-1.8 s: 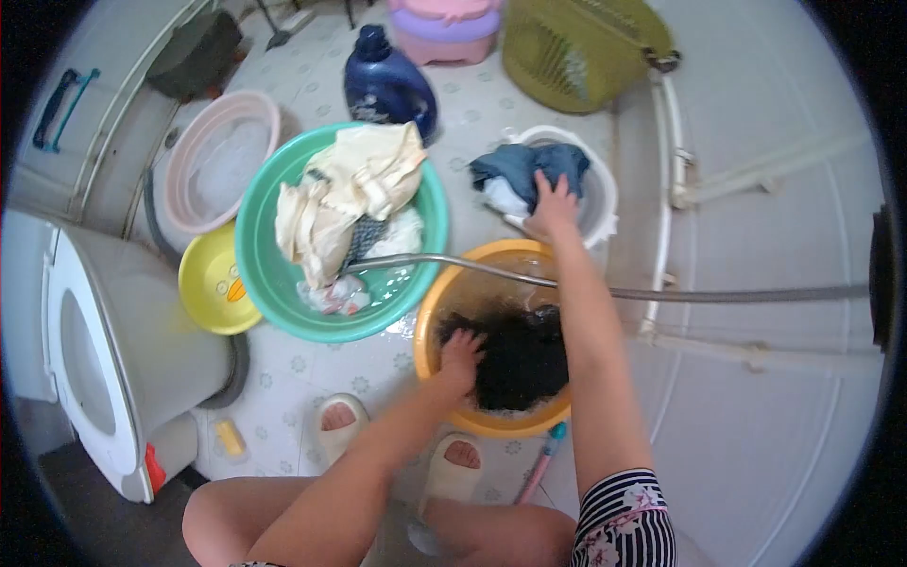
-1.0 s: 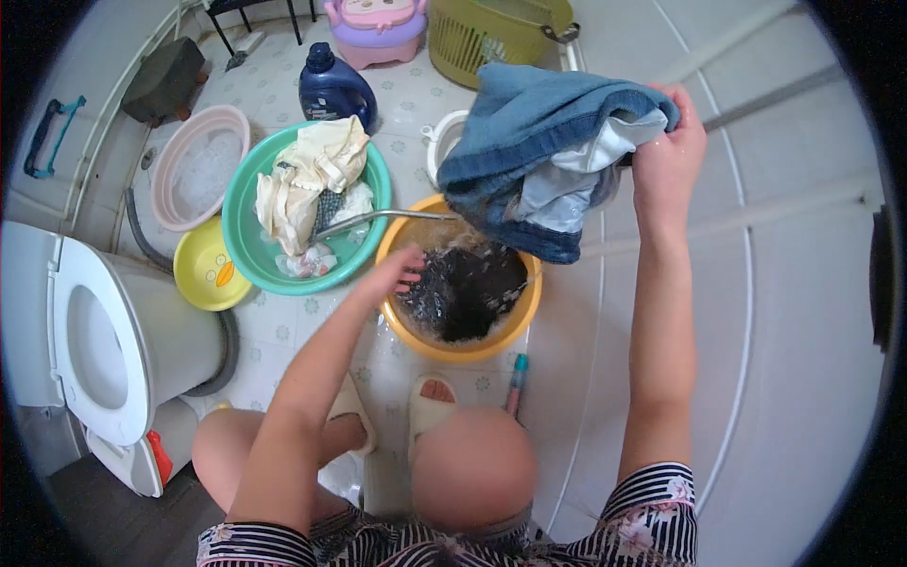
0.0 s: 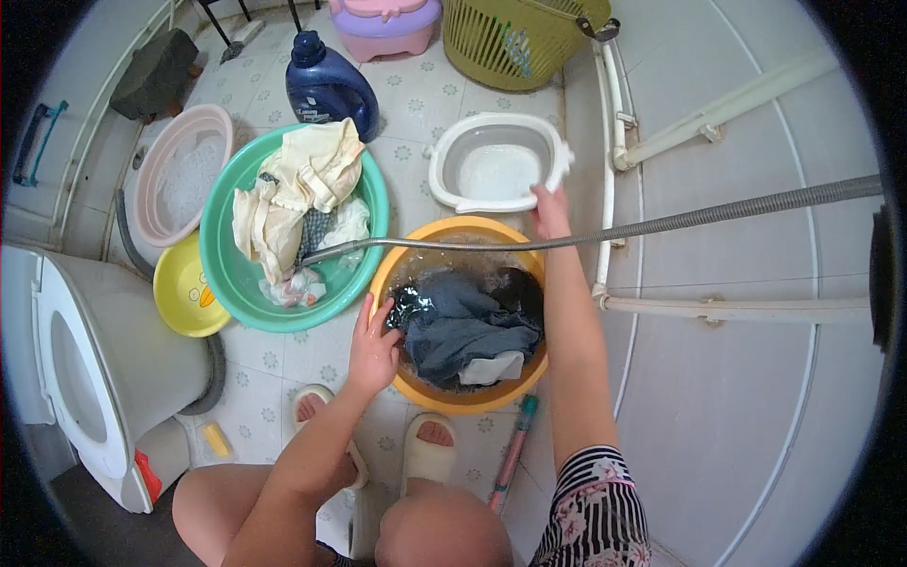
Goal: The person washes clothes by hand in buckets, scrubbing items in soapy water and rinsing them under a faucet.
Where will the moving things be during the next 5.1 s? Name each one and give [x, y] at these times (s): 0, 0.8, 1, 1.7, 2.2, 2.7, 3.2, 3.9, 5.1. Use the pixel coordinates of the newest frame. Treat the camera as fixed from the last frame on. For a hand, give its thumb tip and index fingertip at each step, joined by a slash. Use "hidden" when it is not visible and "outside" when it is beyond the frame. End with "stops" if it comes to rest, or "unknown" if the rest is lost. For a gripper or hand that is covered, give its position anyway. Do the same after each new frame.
blue denim shorts: [461, 329] [461, 329] [461, 346] [456, 344] [468, 358] [451, 326] [450, 317] [436, 374] [436, 374]
black garment: [519, 295] [519, 295] [519, 295] [492, 287] [556, 370] [525, 328] [502, 296] [536, 303] [540, 288]
white and gray basin: [499, 163] [526, 173] [510, 169] stops
left hand: [390, 348]/[400, 338] [475, 356]/[481, 324] [482, 375]/[443, 379] [447, 311]/[455, 280] [493, 352]/[504, 284] [472, 307]/[464, 302] [474, 318]/[468, 292] [508, 327]/[474, 274] [571, 314]/[549, 269]
right hand: [534, 183]/[536, 178] [565, 232]/[565, 231] [516, 319]/[538, 294] [477, 318]/[495, 312] [587, 339]/[599, 327] [591, 317]/[590, 307] [481, 313]/[497, 285] [558, 320]/[569, 283] [582, 296]/[552, 272]

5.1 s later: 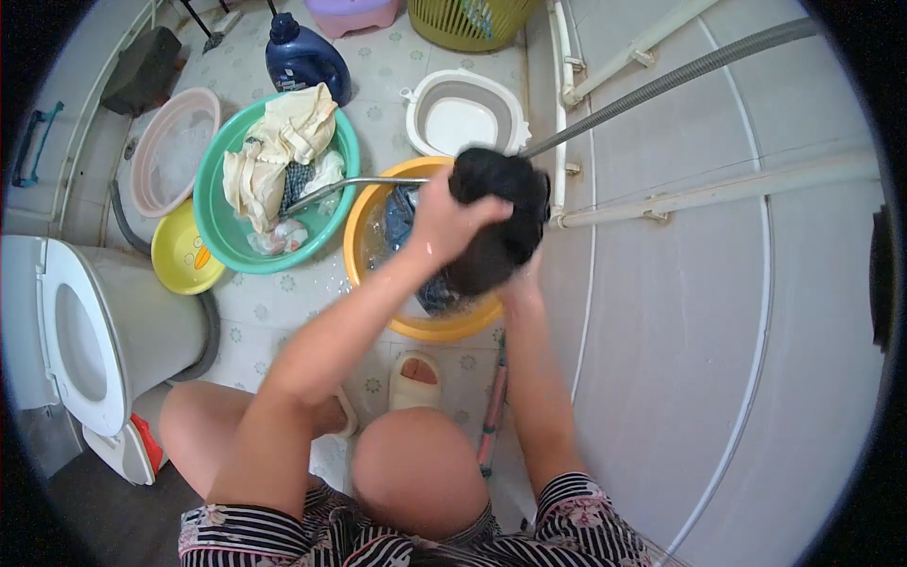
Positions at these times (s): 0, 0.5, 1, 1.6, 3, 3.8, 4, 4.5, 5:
blue denim shorts: [414, 248] [411, 245] [430, 255] [455, 265] [519, 256] [487, 137] [508, 54] [441, 117] [441, 117]
black garment: [496, 215] [458, 118] [458, 118] [458, 118] [458, 118] [458, 118] [458, 118] hidden hidden
orange basin: [431, 251] [431, 251] [431, 251] [431, 251] [431, 251] [431, 251] [431, 251] [437, 248] [455, 258]
left hand: [510, 212]/[491, 182] [413, 250]/[410, 222] [445, 246]/[437, 228] [431, 251]/[423, 254] [467, 251]/[454, 247] [419, 204]/[437, 206] [402, 234]/[405, 233] [369, 273]/[343, 247] [380, 282]/[356, 254]
right hand: [531, 213]/[503, 195] [420, 280]/[433, 246] [456, 249]/[464, 246] [510, 244]/[494, 242] [545, 246]/[536, 225] [530, 152]/[524, 141] [533, 38]/[540, 36] [502, 291]/[516, 284] [512, 286]/[513, 283]

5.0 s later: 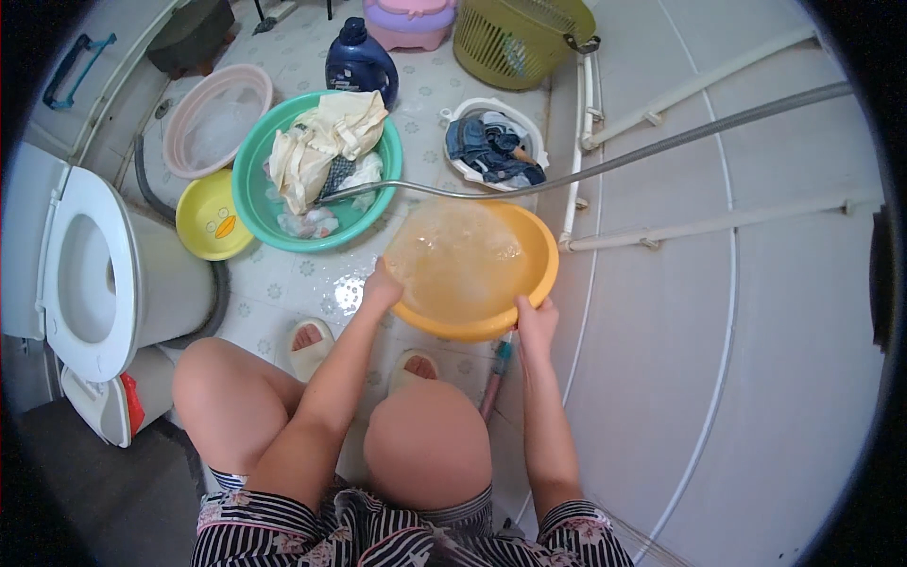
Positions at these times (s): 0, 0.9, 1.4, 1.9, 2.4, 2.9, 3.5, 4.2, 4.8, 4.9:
orange basin: [472, 266] [479, 254] [459, 266] [457, 269] [463, 269] [463, 266] [504, 221] [468, 256] [461, 263] [461, 263]
metal shower head with hose: [336, 196] [336, 196] [336, 196] [339, 202] [455, 217] [512, 231] [538, 303] [475, 226] [306, 189] [301, 194]
left hand: [397, 280]/[378, 252] [435, 303]/[444, 309] [395, 269]/[382, 239] [396, 271]/[381, 252] [406, 280]/[395, 277] [427, 265]/[425, 261] [432, 264]/[432, 272] [406, 270]/[398, 269] [288, 259]/[283, 246] [286, 258]/[281, 246]
right hand: [521, 295]/[521, 294] [429, 213]/[446, 239] [443, 245]/[457, 222] [365, 206]/[365, 204] [507, 271]/[514, 264] [527, 307]/[534, 300] [535, 326]/[543, 321] [510, 294]/[515, 289] [394, 205]/[392, 192] [386, 199]/[382, 187]

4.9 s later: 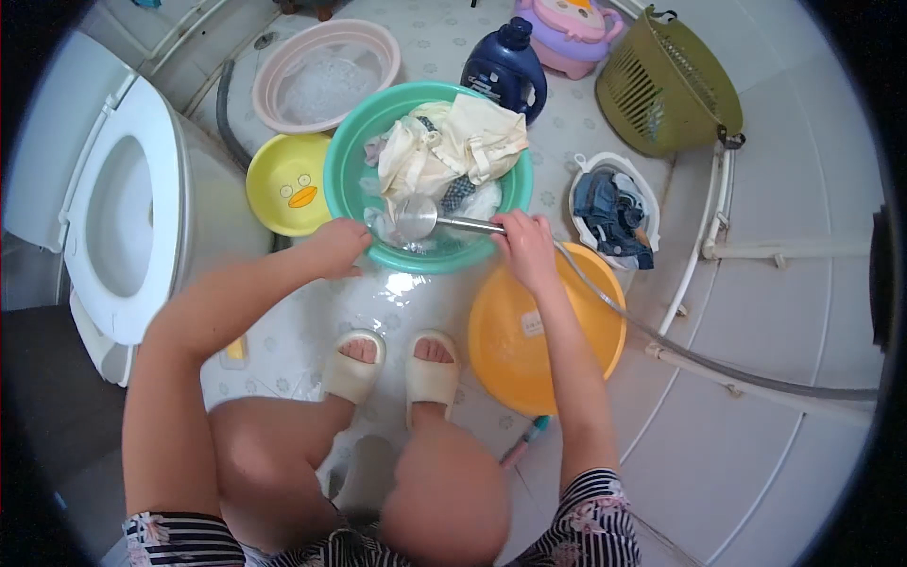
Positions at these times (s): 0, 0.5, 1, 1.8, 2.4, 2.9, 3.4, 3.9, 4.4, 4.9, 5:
metal shower head with hose: [418, 217] [457, 218] [447, 210] stops
small white cloth with red pattern: [395, 234] [406, 239] [429, 239] [409, 236] [395, 229] [403, 195] [463, 229] [546, 285] stops
pink garment: hidden hidden hidden hidden hidden hidden hidden [392, 210] [406, 135] [418, 179] [414, 178]
cream garment: [452, 147] [452, 147] [452, 147] [444, 159] [454, 127] [477, 102] stops
left hand: [365, 264]/[363, 248] [396, 233]/[393, 225] [466, 253]/[470, 239] [386, 215]/[385, 209] [380, 217]/[381, 212] [407, 193]/[407, 177] [462, 207]/[458, 207] [390, 228]/[382, 210] [401, 148]/[406, 126] [394, 225]/[401, 204] [393, 217]/[397, 197]
right hand: [499, 243]/[500, 229] [492, 198]/[493, 189] [450, 201]/[429, 210] [436, 226]/[450, 219] [471, 166]/[481, 158] [449, 175]/[409, 187] [464, 208]/[461, 207] [500, 260]/[516, 246] [424, 225]/[475, 171] [443, 236]/[459, 220] [439, 233]/[455, 219]

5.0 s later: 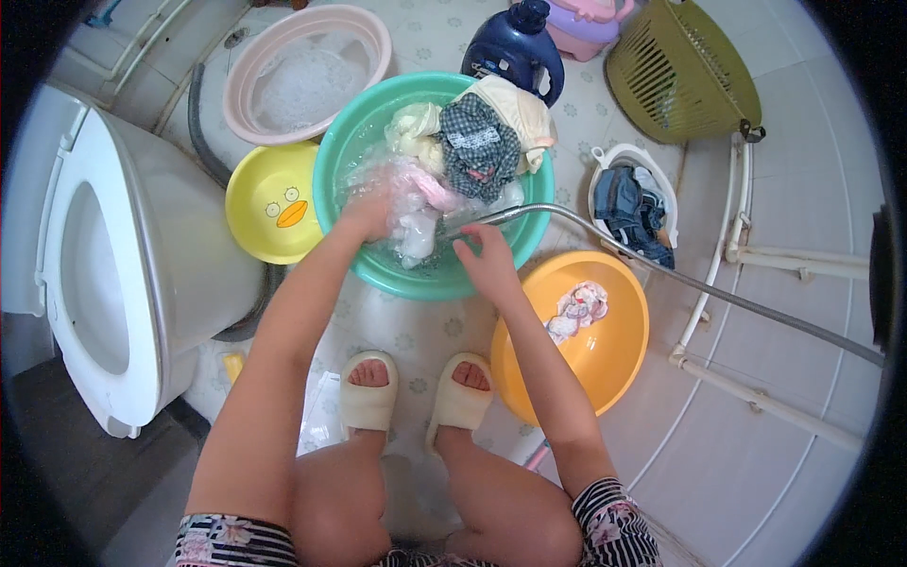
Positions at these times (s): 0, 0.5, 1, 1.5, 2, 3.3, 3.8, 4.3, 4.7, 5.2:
pink garment: [421, 186] [463, 207] [478, 196] [505, 212] [559, 169] [592, 323] [582, 297] stops
white garment: [415, 234] [415, 234] [415, 234] [415, 234] [415, 234] [434, 226] [490, 203] [415, 186] [418, 192] [427, 170]
left hand: [398, 225]/[400, 200] [419, 170]/[430, 134] [406, 175]/[417, 174] [478, 110]/[471, 131] [463, 216]/[444, 140] [403, 231]/[398, 208] [487, 207]/[498, 196] [349, 166]/[338, 159] [385, 233]/[387, 208] [402, 173]/[409, 142]
right hand: [454, 247]/[470, 228] [441, 206]/[449, 163] [464, 210]/[480, 112] [429, 231]/[436, 184] [578, 152]/[552, 118] [592, 274]/[616, 262] [490, 166]/[456, 177] [471, 168]/[493, 145] [451, 217]/[447, 178] [455, 132]/[444, 131]

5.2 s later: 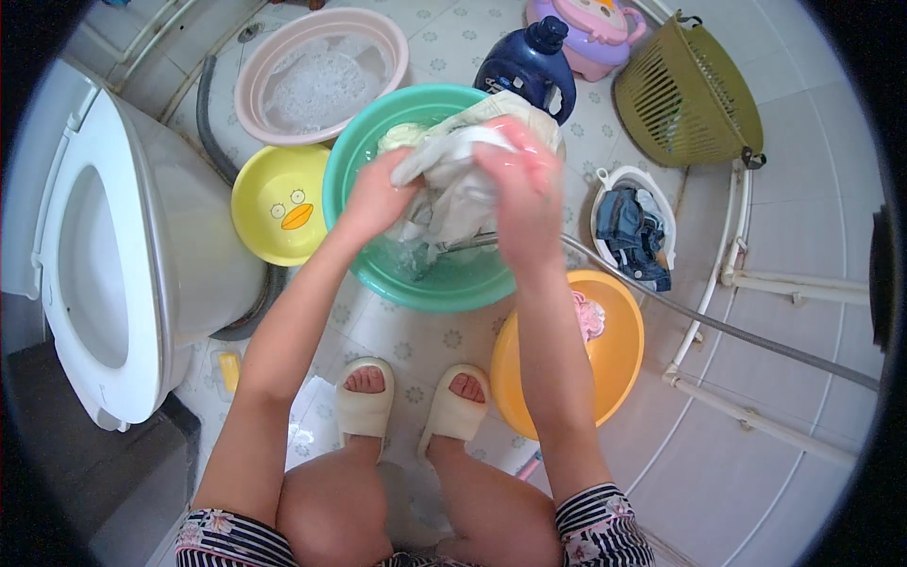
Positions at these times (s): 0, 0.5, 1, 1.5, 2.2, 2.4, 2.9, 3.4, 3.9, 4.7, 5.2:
white garment: [453, 184] [431, 217] [448, 192] [480, 191] [514, 258] [488, 263] [596, 324] [610, 348] stops
blue checked garment with pink trim: [496, 161] [496, 161] [496, 161] [496, 161] [496, 161] [496, 161] [496, 161] [478, 200] [462, 215] [439, 196] [443, 203]
left hand: [418, 182]/[428, 152] [385, 201]/[410, 174] [437, 178]/[453, 169] [396, 192]/[413, 196] [488, 333]/[521, 309] [466, 325]/[502, 307] [499, 326]/[522, 306] [421, 242]/[423, 223] [399, 233]/[399, 222] [384, 168]/[375, 149] [407, 223]/[404, 209]
right hand: [489, 150]/[477, 147] [475, 216]/[472, 193] [430, 240]/[465, 182] [529, 201]/[498, 135] [527, 198]/[484, 198] [470, 207]/[451, 211] [619, 317]/[622, 300] [553, 285]/[559, 277] [450, 226]/[451, 218] [525, 157]/[525, 167] [450, 217]/[445, 220]

